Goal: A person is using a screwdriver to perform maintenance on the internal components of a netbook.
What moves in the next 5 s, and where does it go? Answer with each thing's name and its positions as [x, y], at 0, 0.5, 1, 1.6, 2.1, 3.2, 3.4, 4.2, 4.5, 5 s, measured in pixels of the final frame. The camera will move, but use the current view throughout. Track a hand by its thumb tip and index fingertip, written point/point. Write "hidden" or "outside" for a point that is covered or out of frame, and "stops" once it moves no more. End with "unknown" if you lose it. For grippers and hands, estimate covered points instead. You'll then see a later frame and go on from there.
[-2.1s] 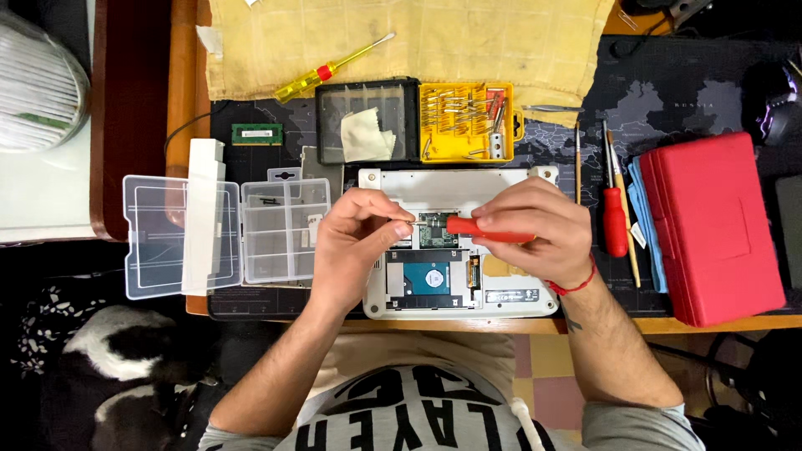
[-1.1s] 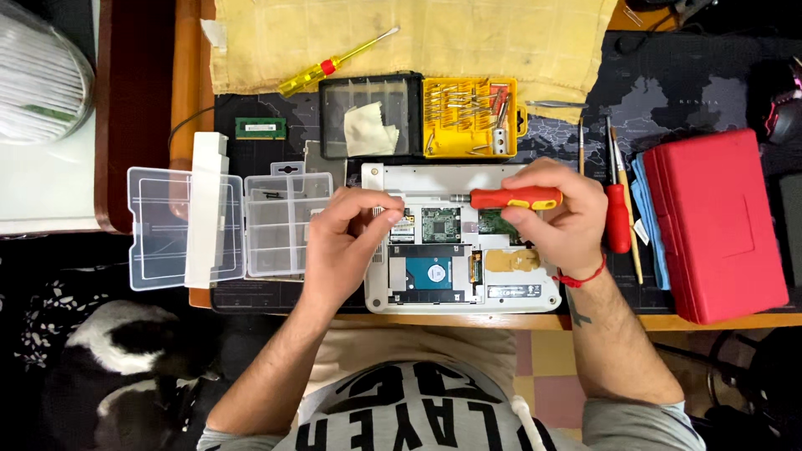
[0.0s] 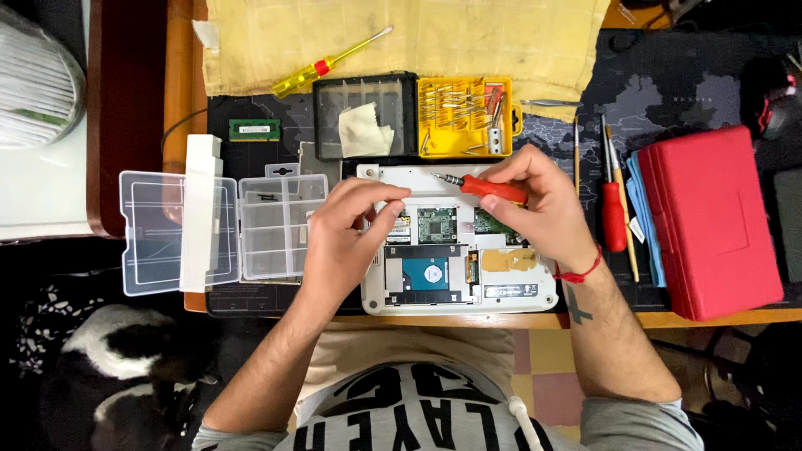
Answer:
red and yellow screwdriver: [491, 189] [506, 172] [511, 164] [515, 160] [520, 160] [560, 141] [571, 135] [576, 135] [577, 137] [563, 155]
small metal screwdriver bit: [439, 175] [458, 149] [462, 143] [469, 139] [469, 139] hidden hidden hidden hidden hidden
left hand: [398, 203]/[407, 195] [403, 183]/[415, 185] [406, 171]/[407, 174] [422, 186]/[420, 186] [433, 176]/[430, 180] [460, 136]/[465, 136] [454, 138]/[454, 137] [477, 136]/[469, 135] [470, 146]/[461, 143] [509, 144]/[521, 142]
right hand: [483, 201]/[494, 180] [495, 179]/[500, 152] [501, 173]/[499, 144] [507, 167]/[507, 142] [508, 170]/[508, 142] [549, 146]/[553, 121] [560, 140]/[567, 115] [565, 141]/[572, 116] [564, 143]/[570, 117] [561, 157]/[555, 136]

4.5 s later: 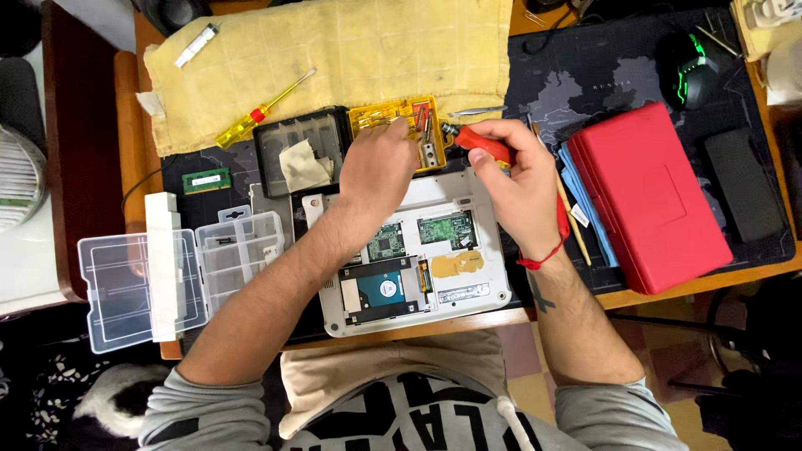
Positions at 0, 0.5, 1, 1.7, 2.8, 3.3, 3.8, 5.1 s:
red and yellow screwdriver: [481, 144] [468, 162] [444, 205] [437, 215] [447, 217] [449, 207] [443, 192] [454, 189]
small metal screwdriver bit: hidden hidden [406, 203] [400, 203] [399, 202] [394, 198] [383, 191] [391, 199]
left hand: [412, 162]/[402, 161] [415, 161]/[421, 158] [396, 206]/[394, 196] [392, 204]/[391, 201] [394, 208]/[394, 201] [390, 206]/[388, 195] [360, 191]/[364, 193] [376, 203]/[377, 198]
right hand: [472, 151]/[470, 127] [466, 165]/[459, 146] [439, 215]/[435, 192] [441, 222]/[427, 205] [428, 227]/[424, 203] [431, 211]/[429, 194] [430, 194]/[424, 177] [442, 192]/[451, 172]

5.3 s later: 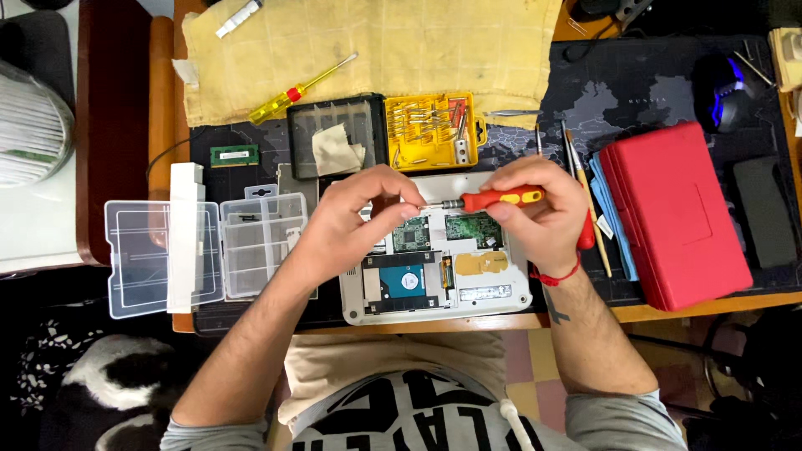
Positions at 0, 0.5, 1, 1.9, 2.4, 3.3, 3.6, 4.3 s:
red and yellow screwdriver: [500, 198] [501, 207] [498, 210] [496, 209] [495, 207] [491, 202] [488, 199] [508, 170]
small metal screwdriver bit: [434, 205] [432, 214] [430, 212] [425, 208] [424, 205] [422, 204] [420, 201] [438, 170]
left hand: [417, 209]/[422, 203] [412, 209]/[417, 208] [407, 199]/[408, 206] [408, 200]/[408, 202] [409, 198]/[408, 202] [398, 194]/[407, 203] [396, 191]/[404, 200] [404, 184]/[407, 186]
right hand: [485, 204]/[496, 185] [485, 213]/[496, 200] [481, 216]/[494, 201] [475, 214]/[491, 204] [470, 210]/[485, 203] [473, 208]/[489, 195] [469, 205]/[487, 198] [495, 173]/[513, 158]

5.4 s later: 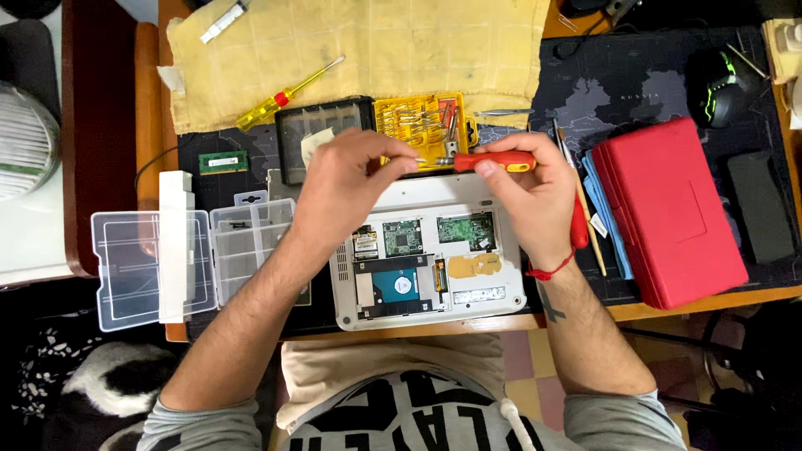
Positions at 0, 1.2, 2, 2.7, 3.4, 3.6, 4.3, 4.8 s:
red and yellow screwdriver: [491, 162] [511, 155] [476, 175] [476, 185] [463, 201] [470, 196] [474, 184] [476, 183]
left hand: [414, 159]/[419, 154] [401, 156]/[397, 157] [405, 181]/[413, 171] [410, 181]/[414, 178] [415, 183]/[416, 165] [397, 174]/[402, 175] [399, 191]/[399, 192] [392, 180]/[400, 183]
right hand: [482, 162]/[498, 148] [500, 156]/[518, 143] [474, 177]/[486, 161] [457, 195]/[472, 181] [444, 204]/[443, 182] [455, 195]/[449, 181] [455, 187]/[451, 167] [454, 184]/[450, 165]

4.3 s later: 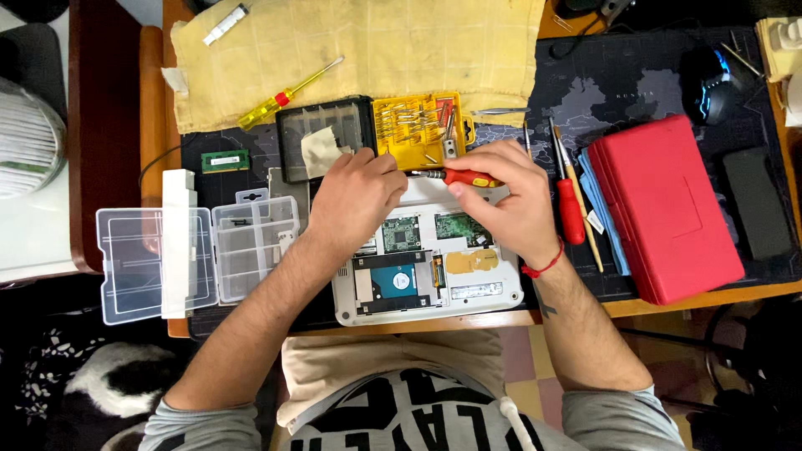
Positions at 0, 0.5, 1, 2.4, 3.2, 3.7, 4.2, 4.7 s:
red and yellow screwdriver: [470, 178] [472, 177] [462, 185] [461, 183] [465, 198] [458, 204] stops
small metal screwdriver bit: [420, 172] [420, 169] [412, 177] [418, 159] [414, 191] [407, 194] stops
left hand: [398, 188]/[398, 188] [390, 176]/[398, 178] [400, 180]/[403, 174] [399, 171]/[399, 176] [391, 188]/[398, 185] stops
right hand: [452, 182]/[448, 161] [451, 178]/[446, 159] [441, 187]/[436, 170] [445, 179]/[437, 162] [447, 200]/[447, 181] [441, 201]/[440, 188] [439, 202]/[438, 189] [442, 196]/[437, 194]

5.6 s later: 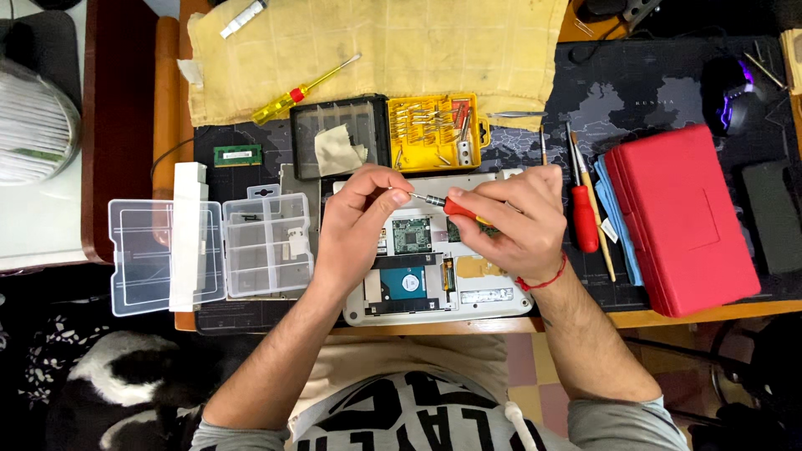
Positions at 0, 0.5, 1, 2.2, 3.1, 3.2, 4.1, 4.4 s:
red and yellow screwdriver: [469, 213] [469, 212] [475, 205] [492, 173] [532, 154] [532, 155] [519, 161] [519, 161]
small metal screwdriver bit: [419, 195] [420, 195] [426, 188] [441, 152] hidden hidden hidden hidden
left hand: [406, 188]/[412, 188] [404, 187]/[412, 188] [400, 179]/[404, 177] [430, 162]/[433, 136] [443, 146]/[445, 148] [453, 151]/[450, 148] [394, 146]/[386, 161] [394, 154]/[386, 163]
right hand: [455, 205]/[451, 192] [455, 203]/[450, 194] [457, 201]/[455, 186] [472, 172]/[470, 155] [516, 146]/[521, 129] [516, 147]/[521, 130] [500, 153]/[505, 135] [500, 153]/[505, 135]

